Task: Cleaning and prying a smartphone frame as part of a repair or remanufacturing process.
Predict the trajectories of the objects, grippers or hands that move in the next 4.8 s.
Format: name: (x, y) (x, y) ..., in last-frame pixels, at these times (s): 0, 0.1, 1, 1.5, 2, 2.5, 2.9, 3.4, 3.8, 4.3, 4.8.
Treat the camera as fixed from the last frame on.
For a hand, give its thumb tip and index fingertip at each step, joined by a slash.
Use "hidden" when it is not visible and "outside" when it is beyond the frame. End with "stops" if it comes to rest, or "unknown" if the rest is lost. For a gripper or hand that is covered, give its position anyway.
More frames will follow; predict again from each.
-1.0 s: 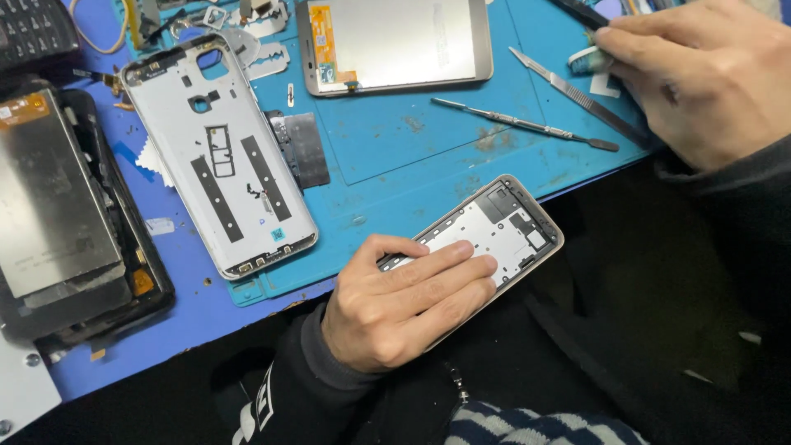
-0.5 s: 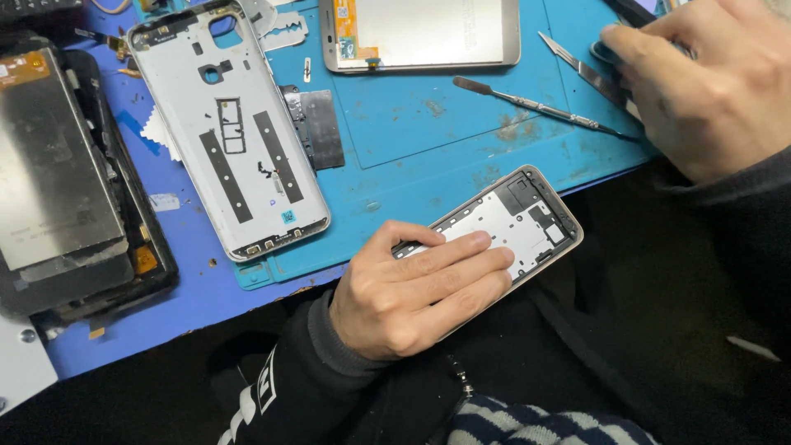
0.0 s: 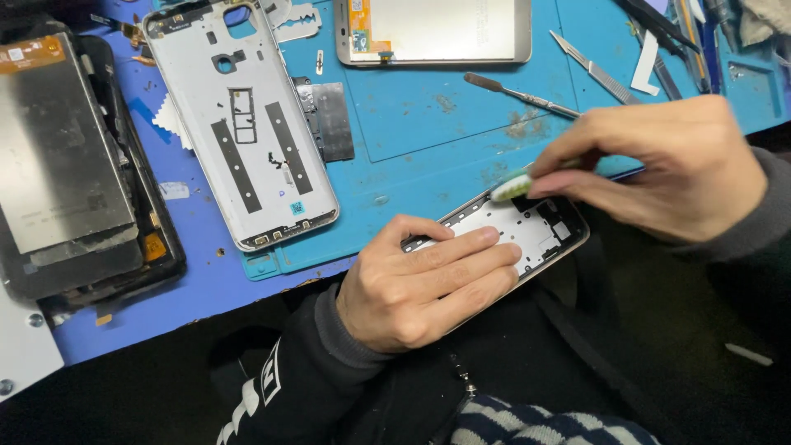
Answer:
smartphone frame with silver inner plate: (497, 245) (499, 247) (515, 248) (549, 251) (557, 257) (562, 255) (592, 270) (557, 229) (492, 200) (491, 195) (454, 203)
green and white toothbrush: (544, 177) (514, 190) (632, 133) (585, 171) (704, 186) (750, 141) outside (702, 8) stops
double-ended metal spudger: (552, 106) (552, 106) (552, 106) (552, 106) (552, 106) (552, 106) (552, 106) (552, 106) (552, 106) (552, 106) (652, 34)
left hand: (492, 277)/(506, 270) (492, 278)/(505, 271) (509, 295)/(533, 278) (541, 299)/(558, 270) (538, 297)/(563, 272) (546, 297)/(566, 270) (567, 302)/(589, 285) (585, 345)/(634, 314) (506, 264)/(536, 208) (516, 234)/(497, 108) (509, 229)/(486, 119)
right hand: (560, 181)/(547, 152) (529, 200)/(517, 178) (599, 148)/(605, 147) (584, 174)/(592, 174) (657, 189)/(662, 192) (726, 147)/(726, 150) (750, 77)/(769, 48) (571, 190)/(532, 174) (479, 145)/(451, 127) (584, 158)/(587, 117) (685, 97)/(703, 74)

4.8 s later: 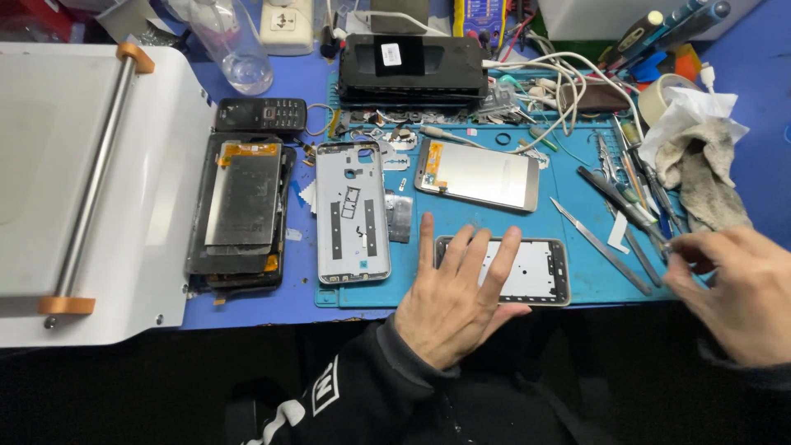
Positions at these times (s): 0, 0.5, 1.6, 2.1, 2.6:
left hand: (530, 315)/(517, 232) (516, 300)/(518, 246) outside outside (122, 315)/(33, 146)
right hand: (670, 261)/(680, 247) (656, 220)/(665, 202) (647, 238)/(651, 239) (674, 235)/(678, 226) (515, 316)/(509, 227)

